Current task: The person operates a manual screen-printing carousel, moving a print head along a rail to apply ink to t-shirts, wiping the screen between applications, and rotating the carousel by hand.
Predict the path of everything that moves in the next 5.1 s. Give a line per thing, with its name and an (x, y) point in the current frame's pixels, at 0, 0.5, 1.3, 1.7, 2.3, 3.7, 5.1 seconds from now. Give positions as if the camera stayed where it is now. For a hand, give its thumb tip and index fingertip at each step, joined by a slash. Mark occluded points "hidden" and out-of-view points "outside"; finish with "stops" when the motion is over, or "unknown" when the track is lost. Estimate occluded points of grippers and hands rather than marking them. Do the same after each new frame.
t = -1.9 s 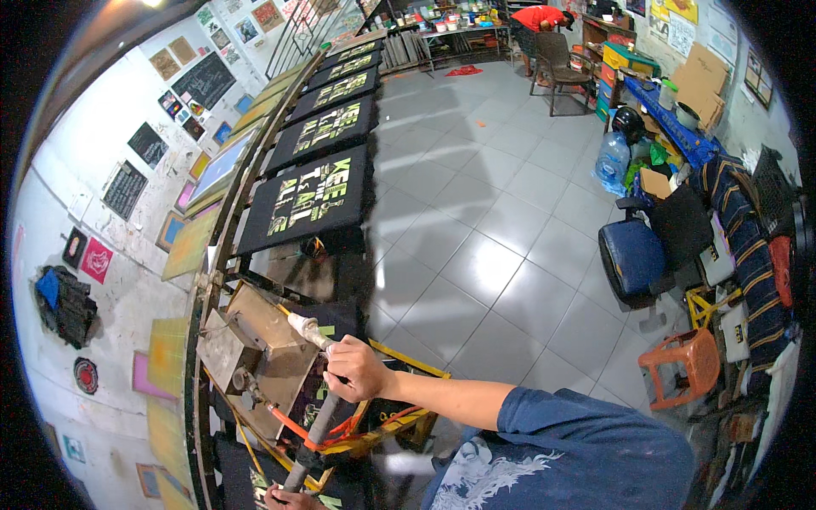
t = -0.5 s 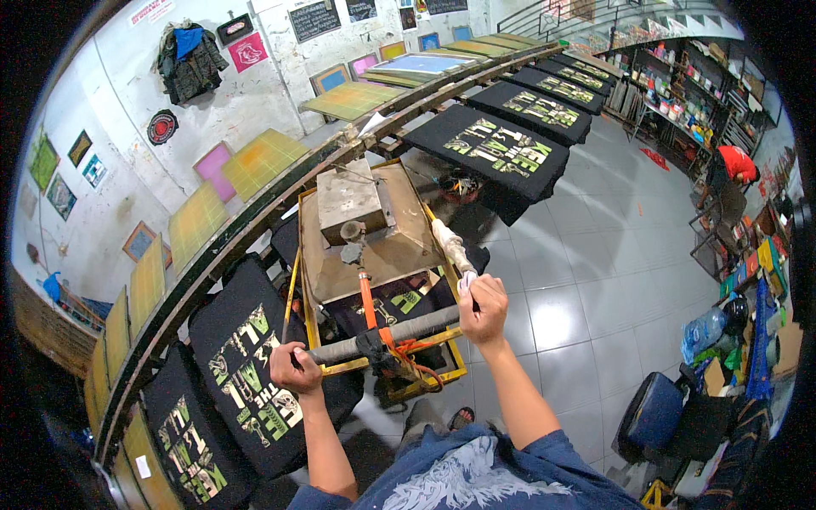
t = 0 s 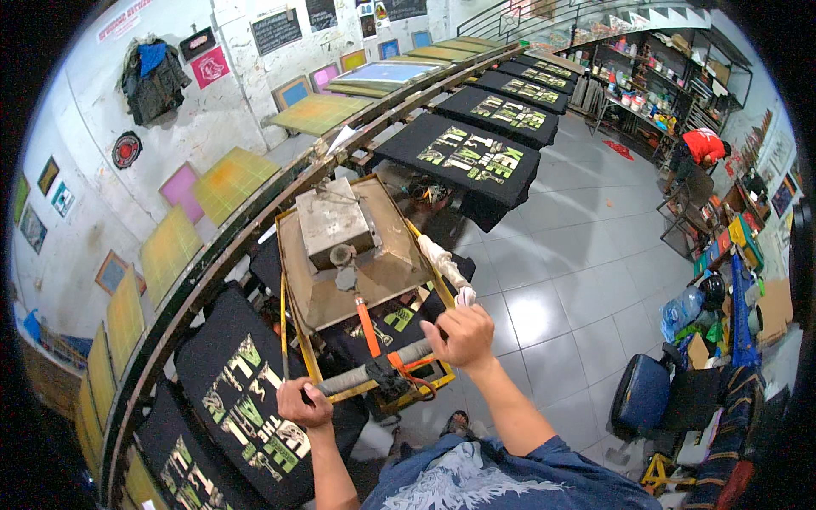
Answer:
metal flash dryer on yellow stand: (351, 270) (343, 266) (338, 285) (319, 321) (327, 311) (366, 314) (317, 315)
left hand: (306, 384)/(307, 382) (312, 385)/(313, 383) (329, 390)/(326, 399) (343, 438)/(342, 445) (319, 421)/(324, 429) (355, 480)/(374, 471) (325, 433)/(335, 432)
right hand: (427, 324)/(448, 333) (442, 322)/(453, 332) (448, 318)/(459, 331) (432, 337)/(444, 340) (413, 316)/(427, 321) (407, 319)/(418, 321) (429, 317)/(441, 320)

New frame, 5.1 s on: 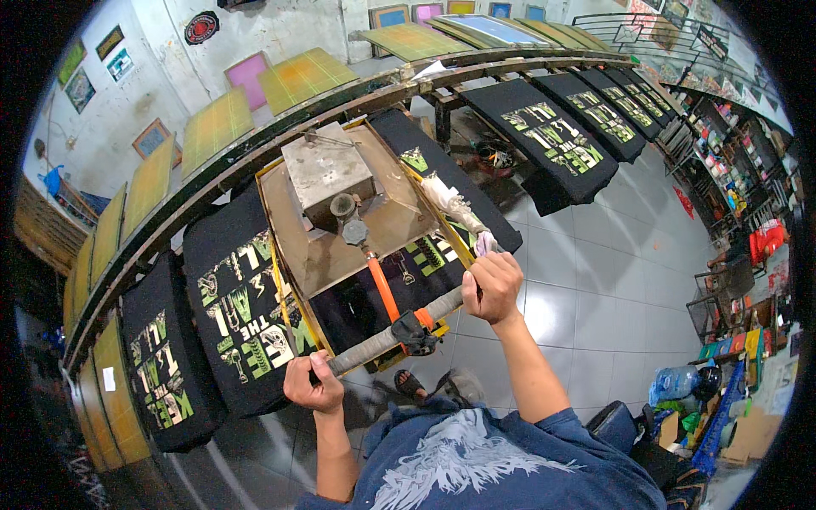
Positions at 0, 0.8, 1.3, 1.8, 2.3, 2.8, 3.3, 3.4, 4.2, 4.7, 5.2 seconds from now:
metal flash dryer on yellow stand: (352, 227) (353, 223) (361, 218) (402, 233) (477, 249) (493, 230) (503, 222) (502, 220) (511, 221) stops
left hand: (311, 353)/(321, 356) (307, 359)/(316, 359) (284, 352)/(292, 350) (346, 373)/(354, 375) (543, 354)/(529, 352) (605, 304)/(582, 283) (613, 261)/(591, 251) stops
right hand: (465, 273)/(476, 282) (464, 276)/(476, 284) (441, 281)/(459, 286) (480, 266)/(490, 263) (567, 245)/(571, 243) (581, 178)/(586, 185) (554, 143)/(559, 156) (553, 143)/(555, 152) (556, 138)/(554, 151) stops

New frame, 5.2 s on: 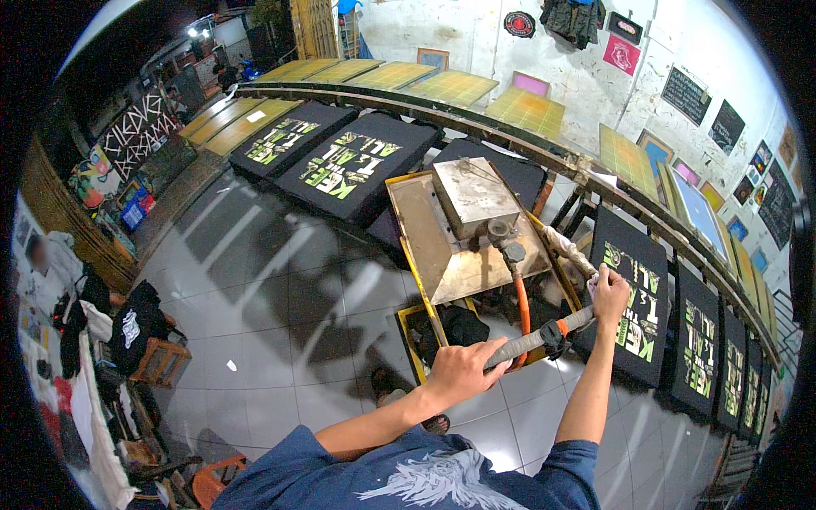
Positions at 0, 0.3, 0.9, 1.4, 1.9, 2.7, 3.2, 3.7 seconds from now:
metal flash dryer on yellow stand: (485, 249) (483, 248) (483, 247) (482, 247) (482, 246) (422, 235) (391, 233) (385, 213)
left hand: (508, 363)/(503, 339) (507, 364)/(504, 339) (506, 364)/(503, 341) (507, 366)/(503, 340) (507, 370)/(501, 339) (317, 306)/(326, 289) (279, 266)/(290, 257) (290, 234)/(298, 224)
right hand: (603, 263)/(596, 282) (602, 263)/(595, 281) (604, 262)/(597, 284) (606, 263)/(602, 286) (601, 269)/(594, 290) (425, 337)/(445, 352) (347, 326)/(355, 349) (338, 290)/(343, 313)

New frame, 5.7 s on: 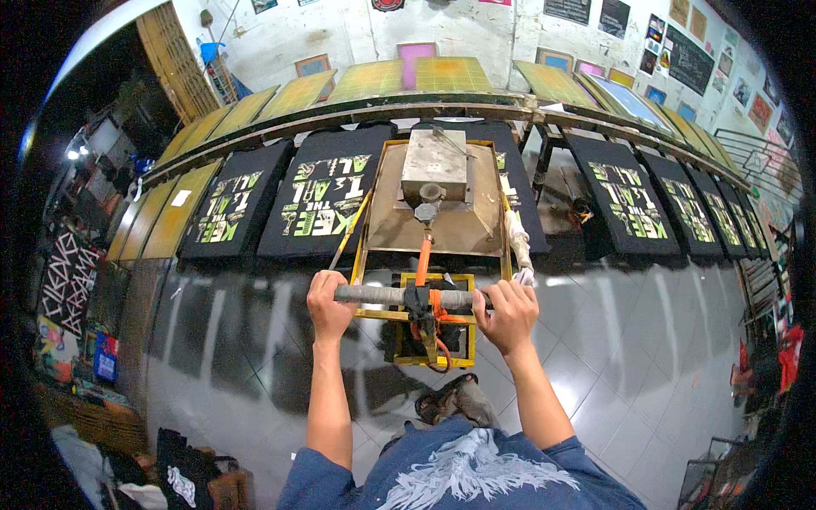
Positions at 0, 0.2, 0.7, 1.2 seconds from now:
left hand: (354, 283)/(343, 285) (350, 284)/(341, 286) (353, 294)/(339, 296) (380, 295)/(353, 299)
right hand: (478, 291)/(488, 297) (475, 295)/(487, 299) (463, 326)/(489, 312) (472, 329)/(487, 311)

